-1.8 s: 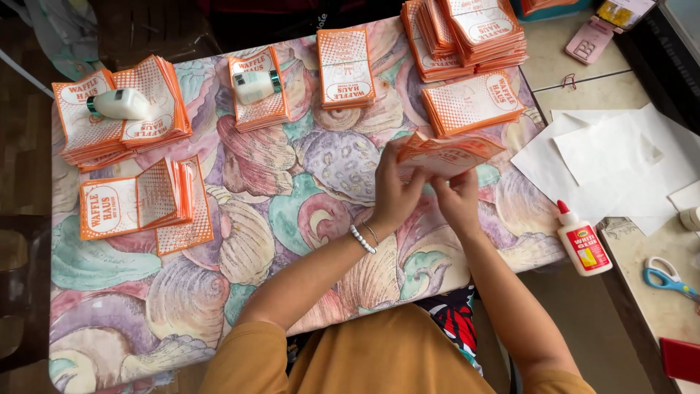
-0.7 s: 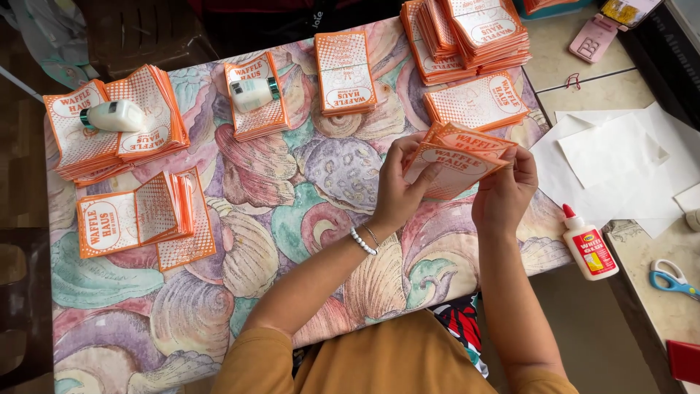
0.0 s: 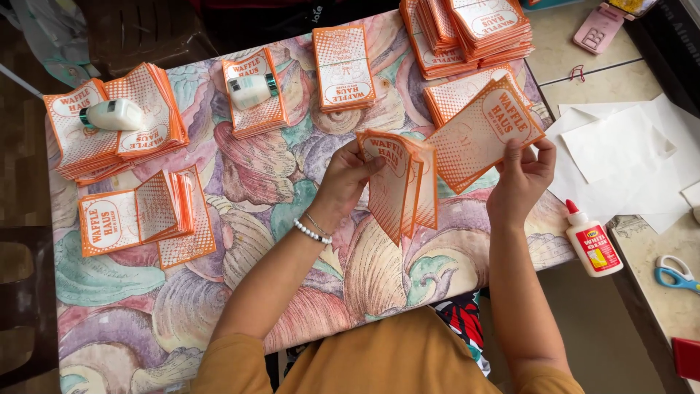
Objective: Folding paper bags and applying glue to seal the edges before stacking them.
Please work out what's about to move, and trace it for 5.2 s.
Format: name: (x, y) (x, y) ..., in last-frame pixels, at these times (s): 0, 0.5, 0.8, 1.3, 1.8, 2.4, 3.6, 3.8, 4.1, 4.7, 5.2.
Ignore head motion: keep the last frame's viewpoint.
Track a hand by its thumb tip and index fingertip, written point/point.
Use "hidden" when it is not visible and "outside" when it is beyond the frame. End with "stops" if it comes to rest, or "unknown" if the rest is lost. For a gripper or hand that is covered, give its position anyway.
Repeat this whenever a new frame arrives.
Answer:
bunch of orange and white paper bags: (421, 175) (457, 159) (449, 157) (408, 145) (429, 149) (416, 139) (492, 105) (491, 104) (491, 110) (410, 107) (383, 113)
small stack of orange and white paper bags: (459, 94) (459, 94) (459, 94) (459, 94) (459, 94) (459, 94) (459, 94) (459, 94) (467, 141) hidden hidden
left hand: (384, 162)/(380, 145) (427, 152)/(419, 144) (414, 153)/(408, 141) (402, 145)/(379, 112) (407, 174)/(401, 144) (403, 164)/(399, 149) (443, 80)/(443, 94) (451, 97)/(443, 93) (449, 123)/(449, 107) (378, 141)/(371, 116) (371, 155)/(362, 126)
right hand: (520, 140)/(526, 140) (480, 154)/(506, 153) (513, 141)/(521, 148) (423, 142)/(436, 129) (426, 178)/(436, 151) (427, 168)/(431, 136) (503, 121)/(493, 130) (496, 125)/(494, 130) (488, 135)/(494, 128) (412, 131)/(422, 104) (390, 160)/(394, 120)

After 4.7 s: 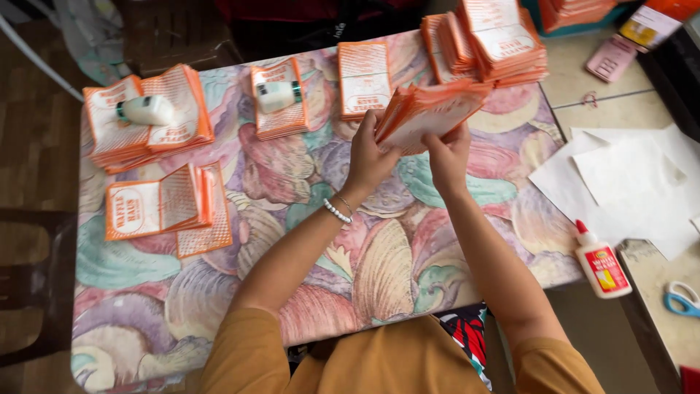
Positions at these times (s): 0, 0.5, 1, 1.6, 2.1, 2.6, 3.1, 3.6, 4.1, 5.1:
bunch of orange and white paper bags: (429, 116) (402, 120) (401, 124) (404, 139) (398, 135) (404, 131) (403, 129) (407, 136) (398, 143) (401, 139)
left hand: (396, 145)/(391, 121) (388, 158)/(382, 130) (384, 153)/(377, 136) (381, 150)/(368, 124) (382, 131)/(367, 119) (387, 136)/(373, 124) (374, 128)/(376, 120) (377, 130)/(385, 124) (371, 120)/(372, 118) (373, 130)/(375, 142)
right hand: (428, 139)/(439, 114) (405, 165)/(412, 127) (407, 162)/(411, 124) (410, 171)/(408, 148) (406, 155)/(407, 137) (415, 147)/(421, 124) (401, 156)/(409, 126) (403, 139)/(415, 118) (412, 142)/(411, 131) (394, 152)/(401, 134)

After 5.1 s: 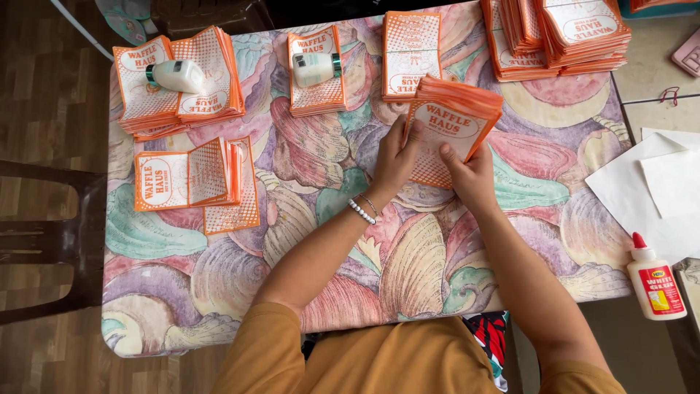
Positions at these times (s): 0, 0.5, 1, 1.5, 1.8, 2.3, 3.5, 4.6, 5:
bunch of orange and white paper bags: (448, 131) (437, 126) (410, 136) (411, 130) (430, 139) (428, 142) (407, 148) (389, 178) (394, 183)
left hand: (421, 121)/(421, 133) (398, 124)/(408, 141) (397, 122)/(381, 108) (389, 112)/(368, 96) (391, 160)/(371, 94) (415, 136)/(415, 127) (387, 156)/(386, 158) (379, 140)/(371, 122) (376, 139)/(365, 137)
right hand: (437, 144)/(447, 125) (434, 151)/(441, 126) (456, 157)/(450, 119) (450, 148)/(456, 124) (469, 134)/(461, 100) (437, 130)/(430, 66) (423, 157)/(429, 138) (417, 179)/(414, 167) (417, 180)/(415, 173)

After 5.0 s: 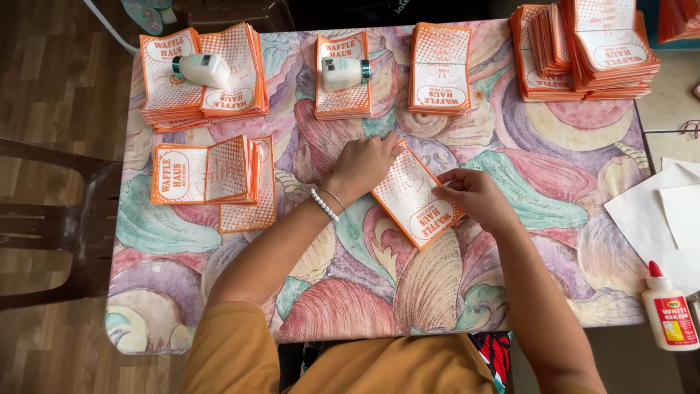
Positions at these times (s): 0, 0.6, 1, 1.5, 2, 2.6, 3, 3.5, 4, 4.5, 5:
bunch of orange and white paper bags: (416, 195) (432, 54) (418, 45) (400, 57) (400, 62) (400, 68) stops
thick banded stack of paper bags: (441, 68) (441, 68) (441, 68) (441, 68) (441, 68) (441, 68) (441, 68) (441, 68) (462, 54) (522, 104) (510, 159)
small white bottle with green cap: (345, 72) (348, 71) (349, 73) (349, 62) (361, 51) (375, 26) (387, 61) stops
left hand: (401, 150)/(390, 147) (355, 92)/(348, 40) (352, 93)/(344, 57) (355, 88)/(344, 56) (369, 78)/(360, 40) (384, 54)/(371, 13) (386, 84)/(385, 45) (391, 79)/(384, 31) (408, 52)/(398, 32) (472, 137)/(442, 113) (477, 179)/(473, 166)
right hand: (438, 194)/(435, 187) (444, 95)/(454, 80) (435, 64)/(440, 63) (427, 71)/(430, 69) (424, 79)/(426, 77) (422, 80)/(425, 82) (425, 72)/(441, 84) (441, 51)/(454, 36) (434, 84)/(503, 30) (468, 134)/(565, 82) (472, 173)/(541, 141)

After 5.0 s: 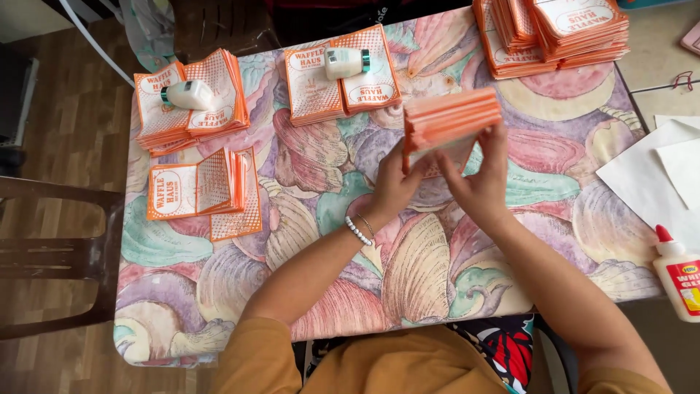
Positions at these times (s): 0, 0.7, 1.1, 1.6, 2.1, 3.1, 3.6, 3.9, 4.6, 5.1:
thick banded stack of paper bags: (451, 127) (455, 141) (447, 155) (453, 159) (434, 152) (435, 155) (410, 151) (410, 154) (391, 67) (433, 61)
thin stack of orange and white paper bags: hidden hidden hidden hidden hidden (467, 163) (455, 145) (505, 129) (511, 199) (510, 204)
left hand: (438, 157)/(433, 146) (449, 191)/(429, 107) (450, 215)/(445, 102) (451, 226)/(448, 107) (413, 194)/(437, 106) (445, 210)/(418, 101) (428, 204)/(416, 97) (425, 206)/(413, 94) (426, 53)/outside (467, 22)/outside
right hand: (437, 154)/(495, 111) (436, 203)/(487, 104) (443, 218)/(473, 121) (459, 190)/(480, 124) (456, 191)/(480, 115) (459, 165)/(491, 99) (454, 140)/(483, 58) (551, 121)/(572, 3) (560, 218)/(584, 175) (557, 223)/(580, 179)

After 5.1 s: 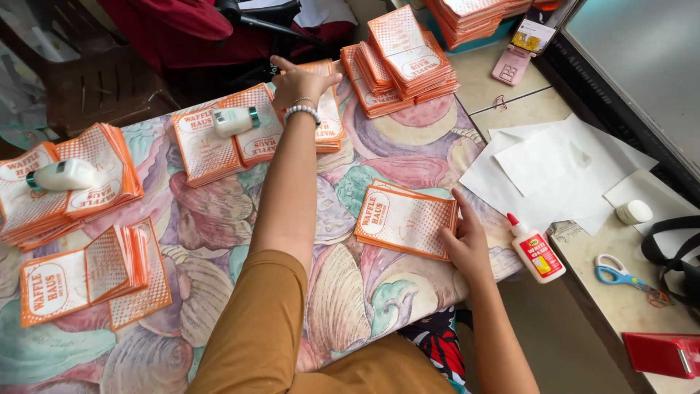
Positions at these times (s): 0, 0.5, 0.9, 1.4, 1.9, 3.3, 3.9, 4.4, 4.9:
thin stack of orange and white paper bags: (407, 221) (408, 225) (418, 219) (415, 208) (414, 219) (374, 227) stops
left hand: (339, 75)/(270, 57) (308, 69)/(289, 44) (319, 100)/(293, 68) (284, 181)/(247, 153) (328, 220)/(273, 158) (348, 227)/(346, 224) stops
right hand: (444, 229)/(452, 190) (450, 234)/(461, 194) (458, 228)/(460, 201) (449, 226)/(452, 211) (447, 232)/(447, 221) (547, 46)/(550, 33) (546, 42)/(548, 37) stops

